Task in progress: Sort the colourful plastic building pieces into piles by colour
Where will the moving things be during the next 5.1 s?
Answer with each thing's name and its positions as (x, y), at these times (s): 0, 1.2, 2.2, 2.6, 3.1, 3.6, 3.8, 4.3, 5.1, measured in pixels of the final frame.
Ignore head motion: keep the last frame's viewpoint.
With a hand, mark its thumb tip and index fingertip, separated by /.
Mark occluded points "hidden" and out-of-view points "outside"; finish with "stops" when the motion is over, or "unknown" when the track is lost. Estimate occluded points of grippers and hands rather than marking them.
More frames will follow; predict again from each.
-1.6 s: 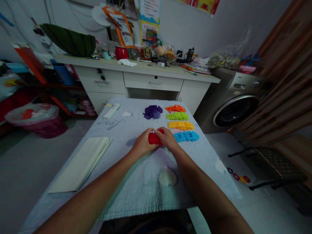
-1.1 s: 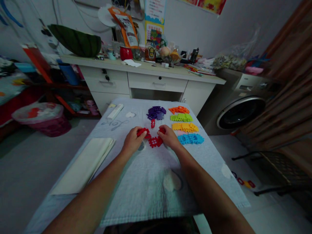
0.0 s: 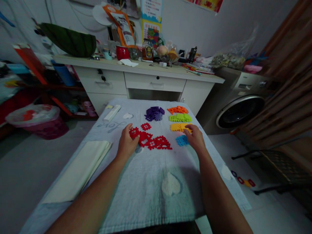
red plastic building pieces: (150, 140) (153, 141) (143, 138) stops
blue plastic building pieces: (183, 140) (182, 138) (151, 141) (149, 142) (152, 140) (149, 153) stops
yellow plastic building pieces: (180, 127) (180, 127) (180, 127) (180, 127) (180, 127) (177, 127) (174, 127) (166, 128) (159, 131)
left hand: (138, 135)/(133, 125) (156, 152)/(155, 147) (144, 140)/(146, 134) (138, 135)/(139, 131) (143, 137)/(138, 127) (147, 144)/(145, 135) (150, 148)/(149, 138) (149, 145)/(146, 140) (155, 149)/(155, 138)
right hand: (182, 130)/(181, 128) (180, 139)/(182, 132) (165, 140)/(163, 133) (166, 140)/(164, 136) (185, 125)/(191, 123) (177, 132)/(181, 125) (175, 133)/(175, 125) (164, 132)/(166, 122) (161, 128)/(164, 122)

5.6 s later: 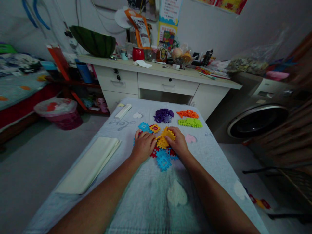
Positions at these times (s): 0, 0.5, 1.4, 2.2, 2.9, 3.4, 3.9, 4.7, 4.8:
yellow plastic building pieces: (164, 138) (159, 136) (163, 137) (160, 138) (157, 141) (157, 136) (157, 134) (155, 137) (155, 138)
left hand: (155, 141)/(156, 141) (153, 138)/(152, 129) (162, 150)/(164, 140) (152, 136)/(150, 139) (144, 132)/(143, 130) (161, 159)/(165, 147) (156, 143)/(156, 140) (145, 135)/(146, 129) (145, 135)/(145, 128)
right hand: (167, 137)/(167, 130) (165, 138)/(164, 131) (174, 139)/(169, 132) (175, 137)/(172, 136) (169, 139)/(167, 134) (164, 144)/(165, 136) (168, 142)/(166, 135) (169, 144)/(161, 141) (171, 143)/(164, 139)

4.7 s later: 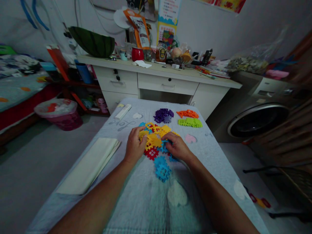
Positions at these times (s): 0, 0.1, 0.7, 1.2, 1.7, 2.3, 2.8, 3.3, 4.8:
blue plastic building pieces: (162, 165) (162, 165) (162, 165) (162, 165) (161, 169) (163, 159) (166, 149) (169, 150) (169, 150)
green plastic building pieces: (190, 122) (190, 122) (190, 122) (190, 122) (190, 122) (190, 122) (190, 122) (187, 123) (178, 125)
left hand: (145, 135)/(146, 129) (144, 135)/(145, 129) (159, 149)/(158, 150) (153, 143)/(150, 136) (152, 143)/(151, 134) (151, 144)/(148, 129) (151, 141)/(146, 130) stops
right hand: (169, 144)/(161, 141) (170, 143)/(163, 139) (166, 139)/(164, 137) (167, 137)/(165, 134) (160, 162)/(158, 142) (164, 167)/(160, 145) (169, 142)/(167, 134) (190, 119)/(194, 118) (180, 129)/(182, 124)

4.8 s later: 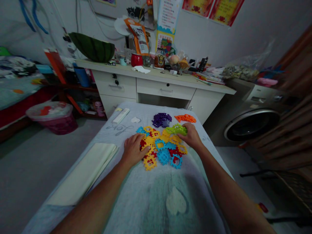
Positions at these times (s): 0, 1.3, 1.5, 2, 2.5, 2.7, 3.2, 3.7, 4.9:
green plastic building pieces: (176, 130) (157, 142) (158, 141) (158, 142) (157, 140) (155, 142) (154, 145) (156, 145) (158, 147)
left hand: (148, 146)/(145, 136) (154, 152)/(152, 139) (154, 154)/(154, 143) (150, 151)/(150, 142) (149, 149)/(151, 143) (149, 150)/(153, 144) (142, 143)/(146, 140) (152, 150)/(149, 141) (155, 156)/(157, 148)
right hand: (178, 134)/(180, 129) (172, 134)/(169, 128) (169, 136)/(168, 129) (171, 138)/(170, 132) (168, 132)/(166, 131) (160, 138)/(160, 139) (169, 134)/(166, 130) (179, 143)/(184, 135) (176, 138)/(176, 129)

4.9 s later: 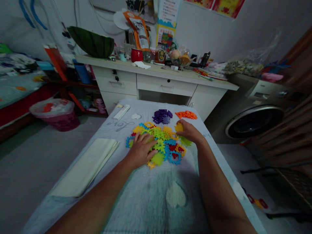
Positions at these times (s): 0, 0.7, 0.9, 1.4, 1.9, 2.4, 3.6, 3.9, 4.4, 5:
green plastic building pieces: (159, 142) (159, 154) (159, 153) (158, 149) (156, 148) (157, 147) (159, 155) (158, 159) (157, 164) (156, 166)
left hand: (156, 151)/(158, 143) (155, 148)/(154, 133) (155, 148)/(153, 133) (147, 143)/(151, 134) (144, 139)/(143, 131) (148, 143)/(146, 134) (154, 149)/(154, 141) (149, 144)/(149, 138) (152, 146)/(152, 139) (151, 143)/(151, 137)
right hand: (177, 134)/(176, 125) (159, 133)/(160, 133) (156, 136)/(156, 132) (166, 135)/(162, 132) (175, 136)/(171, 133) (165, 138)/(160, 137) (161, 143)/(156, 136) (165, 143)/(164, 144) (161, 142)/(156, 140) (163, 145)/(162, 134)

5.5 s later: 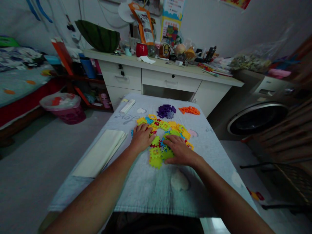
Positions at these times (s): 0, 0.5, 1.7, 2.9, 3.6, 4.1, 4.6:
green plastic building pieces: (161, 150) (156, 145) (159, 140) stops
left hand: (155, 135)/(154, 132) (152, 130)/(153, 129) (150, 133)/(149, 127) (152, 133)/(150, 127) (154, 134)/(151, 127) (154, 131)/(153, 125) (153, 132)/(151, 127)
right hand: (165, 163)/(162, 143) (160, 143)/(157, 136) (166, 136)/(167, 131) (178, 133)/(175, 124) (189, 130)/(186, 126) (176, 136)/(177, 129) (183, 132)/(183, 129)

